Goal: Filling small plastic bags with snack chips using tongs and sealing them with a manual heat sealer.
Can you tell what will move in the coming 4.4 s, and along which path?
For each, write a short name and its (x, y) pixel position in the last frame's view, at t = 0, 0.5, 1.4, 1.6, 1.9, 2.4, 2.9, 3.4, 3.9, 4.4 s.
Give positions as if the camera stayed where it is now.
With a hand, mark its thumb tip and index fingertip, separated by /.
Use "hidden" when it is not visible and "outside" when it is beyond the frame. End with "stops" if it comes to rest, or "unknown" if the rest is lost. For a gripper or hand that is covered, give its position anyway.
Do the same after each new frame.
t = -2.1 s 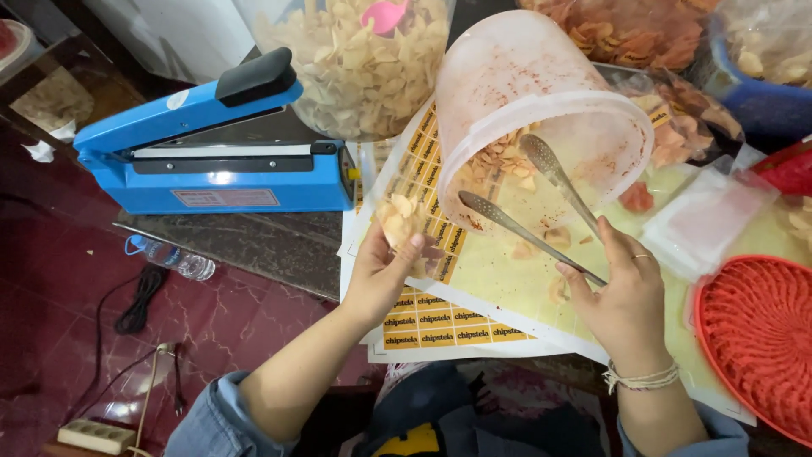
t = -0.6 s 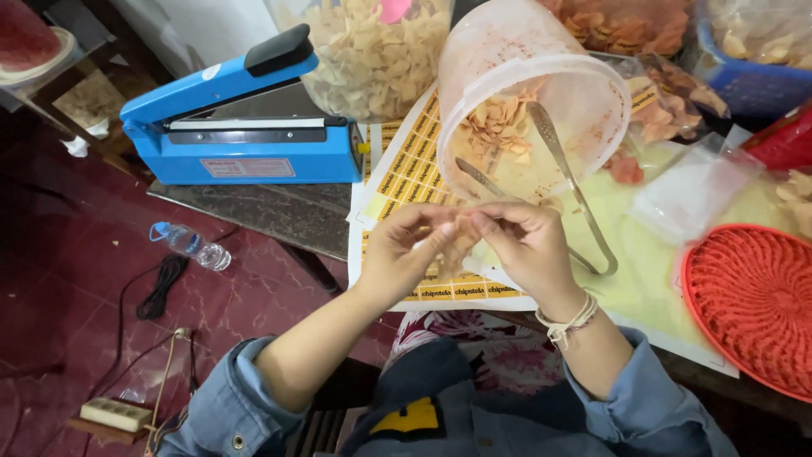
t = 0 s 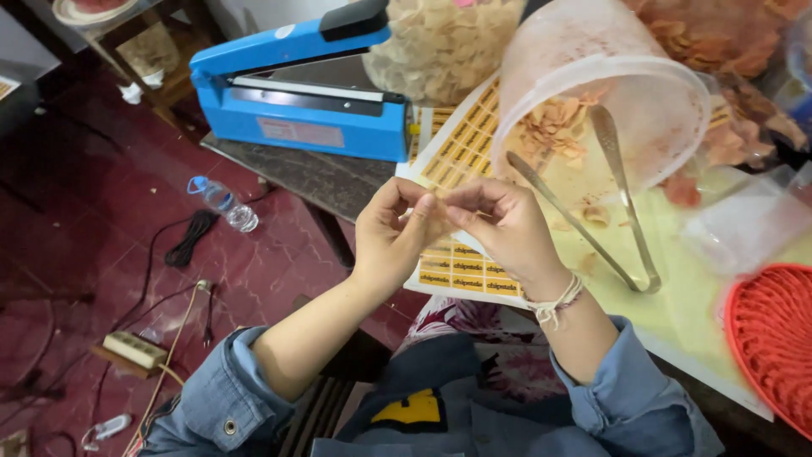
small clear bag filled with chips: (435, 218) (384, 189) (352, 134) (345, 134) (338, 131) (335, 129) (337, 136) stops
left hand: (425, 195)/(428, 201) (380, 186)/(376, 187) (335, 112)/(326, 107) (328, 106)/(314, 105) (318, 102)/(294, 105) (314, 98)/(287, 103) (315, 104)/(292, 110) (315, 101)/(294, 108) (317, 103)/(301, 109) (316, 103)/(310, 102)
right hand: (443, 207)/(446, 199) (390, 187)/(389, 188) (369, 98)/(388, 94) (365, 94)/(381, 93) (378, 55)/(362, 12) (374, 68)/(350, 17) (396, 107)/(367, 52) (366, 102)/(365, 55) stops

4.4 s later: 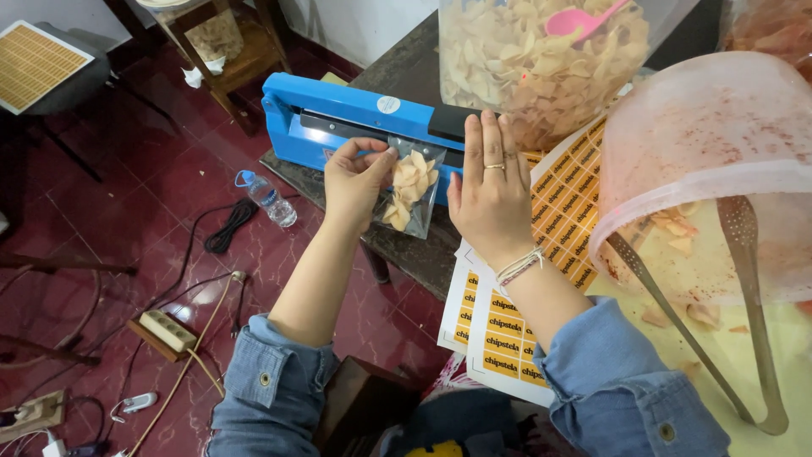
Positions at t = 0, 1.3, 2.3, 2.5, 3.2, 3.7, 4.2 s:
small clear bag filled with chips: (411, 188) (410, 186) (421, 186) (424, 191) (533, 316) (737, 432) outside
left hand: (393, 151)/(386, 149) (392, 152)/(384, 147) (402, 153)/(389, 149) (409, 157)/(395, 152) (529, 319)/(523, 278) (707, 455)/(712, 420) outside
right hand: (455, 168)/(468, 120) (465, 168)/(468, 107) (441, 194)/(436, 196) (442, 203)/(436, 205) (541, 344)/(539, 348) outside outside

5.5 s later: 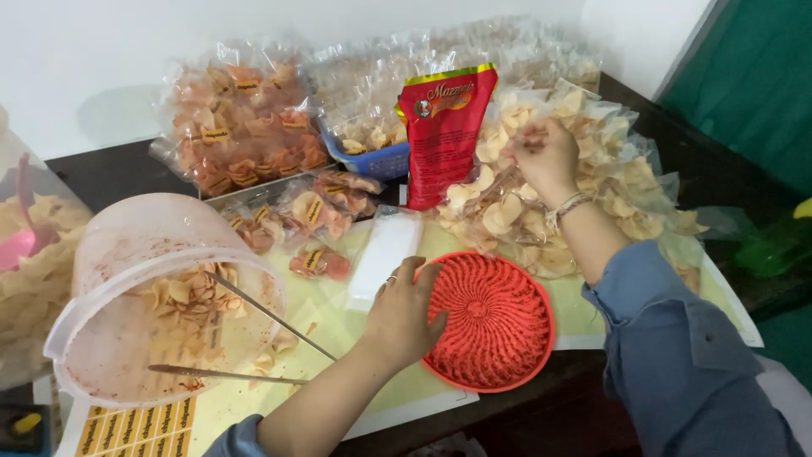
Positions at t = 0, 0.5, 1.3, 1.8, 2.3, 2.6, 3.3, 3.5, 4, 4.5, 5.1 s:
small clear bag filled with chips: (521, 131) (502, 137) hidden hidden hidden hidden hidden hidden hidden hidden hidden
small clear plastic bag: hidden hidden hidden hidden (389, 256) (378, 277) (210, 449) outside outside outside outside
left hand: (440, 318)/(436, 271) (363, 320)/(369, 307) (369, 315)/(376, 319) (358, 323)/(372, 329) (353, 327)/(371, 320) (362, 324)/(361, 321) (190, 455)/(195, 444) outside outside outside outside
right hand: (512, 143)/(528, 132) (493, 148)/(513, 113) (404, 328)/(404, 319) (399, 327)/(397, 317) (401, 327)/(400, 328) (384, 325)/(379, 332) (234, 441)/(227, 440) outside outside (152, 438)/(160, 437) outside

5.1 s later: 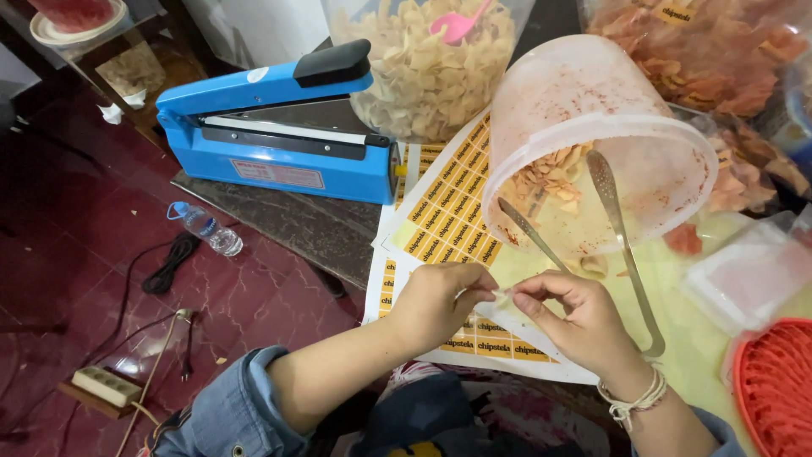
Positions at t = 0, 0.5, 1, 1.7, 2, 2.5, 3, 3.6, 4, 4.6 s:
metal tongs: (594, 254) (594, 254) (594, 254) (594, 254) (594, 254) (597, 251) (583, 251) (590, 212) (585, 200) (606, 207)
small clear plastic bag: (502, 305) (512, 296) (510, 298) (517, 305) (513, 306) (523, 289) (526, 299) (522, 302) (519, 297) (518, 294)
left hand: (488, 293)/(488, 294) (494, 283)/(485, 280) (499, 277)/(491, 276) (508, 297)/(506, 286) (506, 288)/(508, 286) (493, 273)/(497, 275) (494, 281)/(498, 281) (490, 284)/(492, 286) stops
right hand: (515, 298)/(510, 296) (534, 283)/(522, 283) (526, 306)/(517, 276) (517, 294)/(515, 294) (523, 292)/(522, 289) (595, 270)/(618, 238) (586, 303)/(639, 256) (605, 257)/(626, 225) (598, 238)/(615, 223) (616, 242)/(630, 225)

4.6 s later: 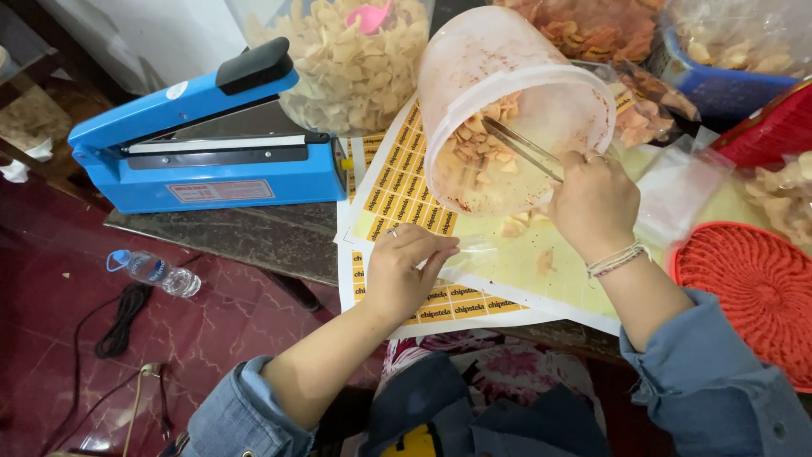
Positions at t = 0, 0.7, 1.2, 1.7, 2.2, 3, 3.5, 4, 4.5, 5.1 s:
metal tongs: (546, 161) (584, 206) (629, 273) (630, 281) (623, 282) (601, 274) (592, 274) (576, 280) (561, 279) (557, 283)
small clear plastic bag: (485, 251) (477, 242) (480, 240) (482, 251) (482, 260) (480, 265) (479, 272) (483, 275) stops
curled pale snack chip: hidden (503, 159) (515, 219) (509, 237) (495, 263) (470, 265) (465, 268) (452, 270) hidden hidden
left hand: (454, 244)/(457, 246) (443, 237)/(449, 231) (440, 233)/(445, 221) (446, 241)/(452, 234) (450, 247)/(456, 241) (454, 249)/(458, 248) (460, 258)/(465, 255) (470, 267)/(467, 267) (477, 274)/(474, 275) (458, 295)/(463, 265)
right hand: (559, 188)/(568, 170) (607, 237)/(621, 218) (655, 302)/(662, 278) (661, 309)/(666, 281) (664, 306)/(667, 273) (655, 289)/(645, 261) (642, 282)/(628, 269) (628, 286)/(611, 273) (607, 282)/(594, 270) (612, 294)/(600, 273)

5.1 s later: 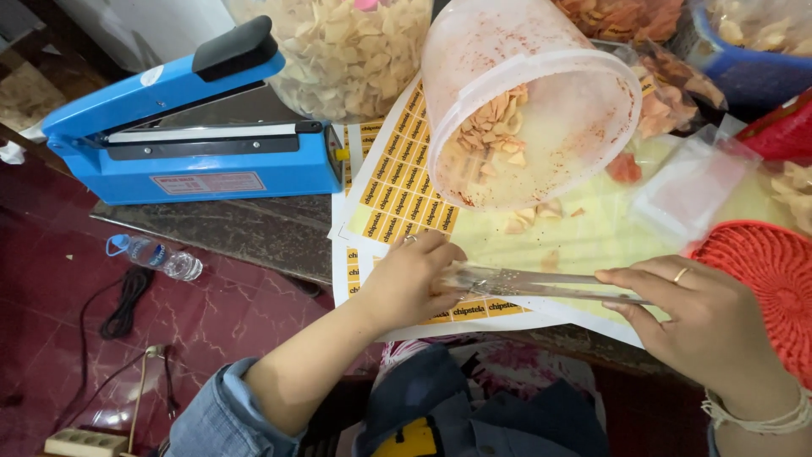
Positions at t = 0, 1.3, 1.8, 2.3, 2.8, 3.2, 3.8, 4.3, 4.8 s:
metal tongs: (558, 284) (555, 274) (545, 274) (564, 284) (605, 297) (651, 295) (631, 182) (599, 130) (591, 123)
small clear plastic bag: (485, 279) (481, 251) (475, 247) (482, 255) (484, 256) (486, 261) (492, 259) stops
left hand: (453, 294)/(460, 263) (458, 261)/(446, 225) (451, 245)/(439, 229) (453, 245)/(444, 241) (452, 248)/(446, 243) (453, 254)/(449, 250) (446, 243)/(448, 244) (441, 238)/(444, 239) (443, 235)/(448, 242)
right hand: (617, 300)/(605, 277) (588, 302)/(598, 280) (575, 303)/(583, 279) (603, 317)/(607, 287) (642, 330)/(650, 293) (698, 324)/(693, 280) (681, 209)/(680, 173) (598, 123)/(596, 127) (573, 103)/(573, 108)

